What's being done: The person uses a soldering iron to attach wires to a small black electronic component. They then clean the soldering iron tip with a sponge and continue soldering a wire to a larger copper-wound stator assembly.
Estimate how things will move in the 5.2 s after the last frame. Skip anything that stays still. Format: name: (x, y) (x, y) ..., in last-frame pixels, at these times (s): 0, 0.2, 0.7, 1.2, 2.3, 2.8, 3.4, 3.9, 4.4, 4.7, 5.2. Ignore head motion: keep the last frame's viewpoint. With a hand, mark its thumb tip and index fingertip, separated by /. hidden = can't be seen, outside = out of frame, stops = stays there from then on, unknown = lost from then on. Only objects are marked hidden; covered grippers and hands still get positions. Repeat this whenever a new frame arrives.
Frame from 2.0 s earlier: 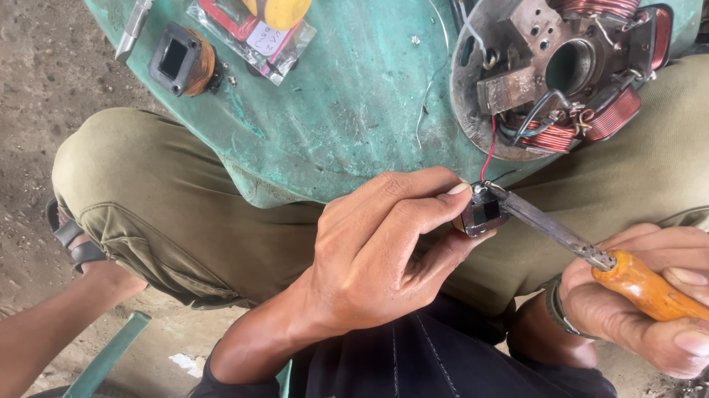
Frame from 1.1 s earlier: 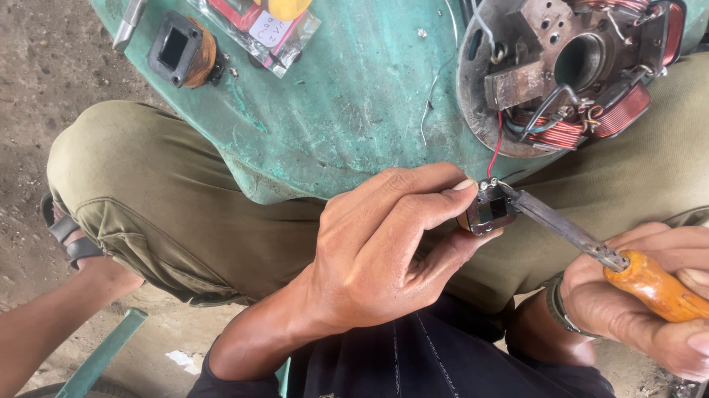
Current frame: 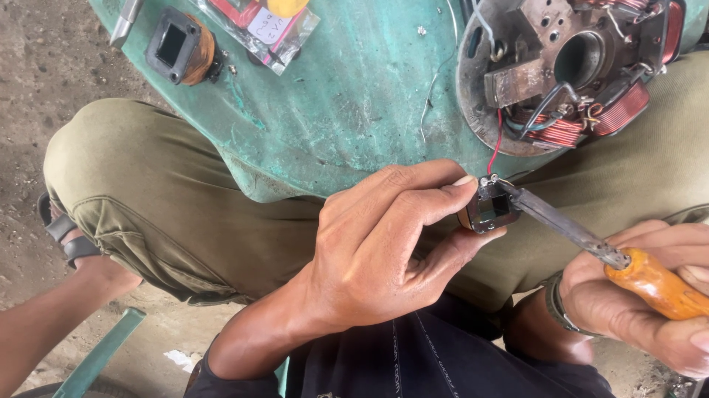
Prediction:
soldering iron with orange handle: (616, 259) (613, 259) (603, 258) (609, 259) (607, 259) stops
left hand: (500, 223)/(459, 193) (501, 225)/(461, 193) (505, 221)/(464, 196) (500, 221)/(462, 197) (495, 215)/(466, 199) (487, 205)/(471, 196) (488, 201)/(473, 194) (489, 202)/(474, 195) (493, 204)/(473, 194) (506, 214)/(472, 188) (508, 217)/(470, 185)
right hand: outside/(673, 279) outside/(660, 289) (708, 355)/(677, 270) outside/(678, 273) (707, 356)/(676, 272) outside/(679, 275) (708, 363)/(671, 273) (703, 364)/(659, 282) (697, 366)/(670, 269) (691, 368)/(669, 270) (695, 360)/(630, 280)

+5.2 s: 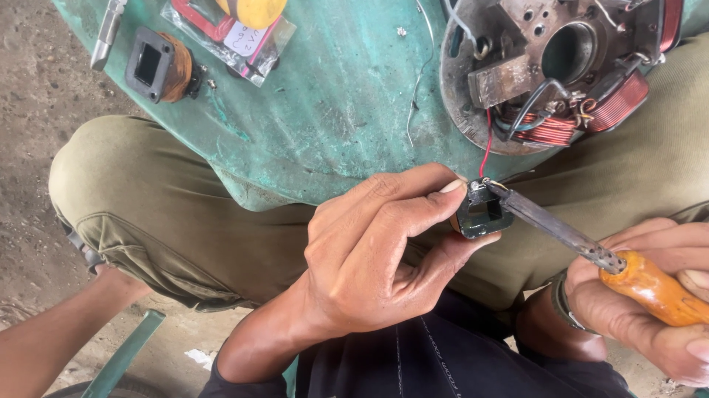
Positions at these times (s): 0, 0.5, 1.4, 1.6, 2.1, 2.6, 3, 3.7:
soldering iron with orange handle: (613, 263) (621, 262) (628, 262) (624, 262) (683, 267) (667, 257) (648, 252) (645, 225)
small black coil with cream tape: (482, 211) (481, 210) (478, 213) (478, 212) (485, 217) (470, 199) (463, 202) (462, 197)
left hand: (494, 226)/(453, 194) (483, 216)/(453, 200) (479, 221)/(451, 204) (480, 217)/(449, 203) (491, 232)/(453, 201) (482, 229)/(445, 193) (475, 239)/(435, 207) (464, 211)/(452, 204)
right hand: (708, 366)/(640, 279) outside/(645, 286) (708, 369)/(650, 284) (708, 366)/(646, 286) outside/(659, 288) (703, 361)/(646, 285) (687, 359)/(636, 287) (690, 350)/(635, 271)

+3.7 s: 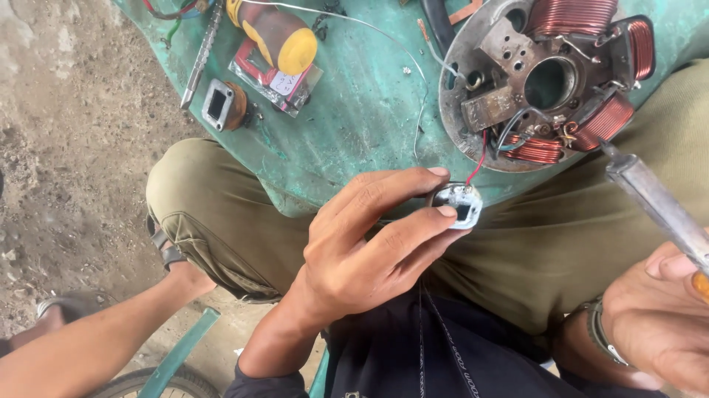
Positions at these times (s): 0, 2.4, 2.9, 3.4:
soldering iron with orange handle: (695, 249) (597, 312) (621, 298) (676, 264)
small black coil with cream tape: (456, 206) (442, 187) (441, 191) (447, 204)
left hand: (462, 219)/(446, 211) (435, 203)/(409, 182) (436, 205)/(412, 184) (442, 232)/(433, 207)
right hand: outside/(686, 299) (602, 338)/(615, 329) unknown

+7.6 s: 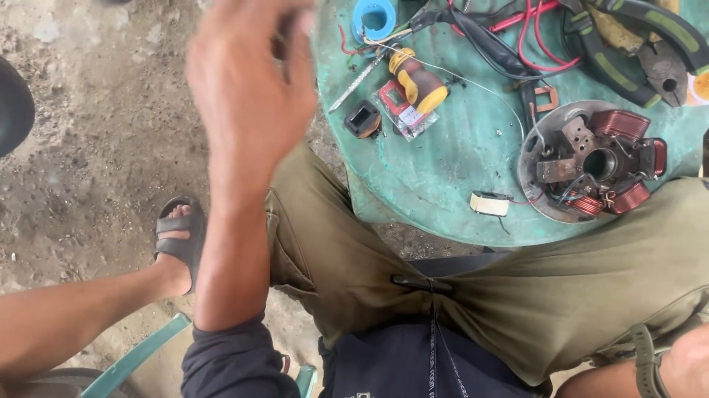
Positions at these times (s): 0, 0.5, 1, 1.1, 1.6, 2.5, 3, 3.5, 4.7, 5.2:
soldering iron with orange handle: hidden hidden outside outside outside outside (693, 144) (684, 144) hidden hidden
thin silver solder wire: (487, 91) (487, 91) (488, 80) (496, 82) (501, 59) (504, 102) (503, 101) (494, 95) (460, 95) (452, 93)
left hand: (312, 28)/(315, 26) (412, 72)/(437, 60) (522, 126)/(516, 128) (538, 124)/(538, 121) (556, 122)/(564, 89) (569, 160)/(577, 138) (575, 165)/(580, 141) (566, 147)/(566, 132) (494, 137)/(487, 119) (487, 141)/(478, 129)

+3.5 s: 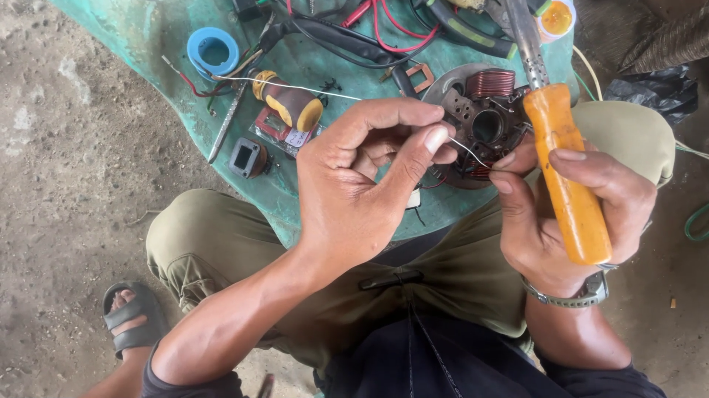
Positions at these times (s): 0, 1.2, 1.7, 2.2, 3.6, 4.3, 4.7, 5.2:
soldering iron with orange handle: (544, 97) hidden hidden (598, 226) (586, 218) (588, 217) (581, 213) (591, 208)
thin silver solder wire: (361, 101) (326, 110) (317, 109) (324, 116) (332, 112) (335, 112) (335, 109) (334, 106)
left hand: (438, 138)/(434, 122) (373, 145)/(359, 131) (368, 152)/(355, 142) (376, 151)/(369, 148) (378, 148)/(374, 146) (380, 147)/(375, 145) (380, 147)/(373, 144) (377, 144)/(367, 137)

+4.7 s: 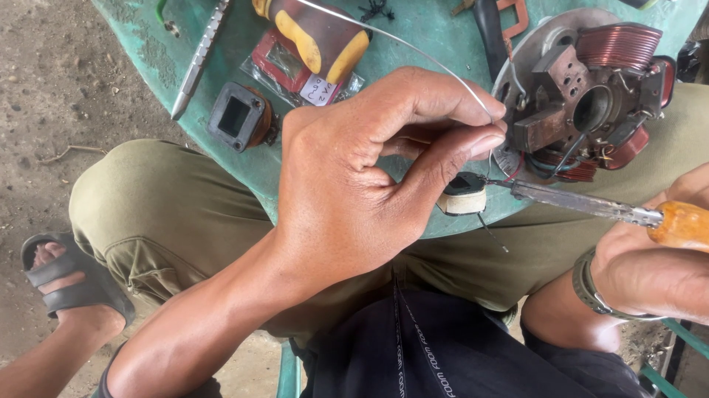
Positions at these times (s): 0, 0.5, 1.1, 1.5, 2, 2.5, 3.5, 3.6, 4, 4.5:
soldering iron with orange handle: (647, 218) (659, 213) (668, 208) (670, 210) (663, 206) (659, 204) (653, 203) (653, 203) (655, 204) (660, 204)
right hand: outside/(708, 213) outside/(702, 217) outside outside/(699, 220) outside/(702, 226) outside/(699, 226) outside/(705, 225) outside/(705, 226) outside outside/(697, 220)

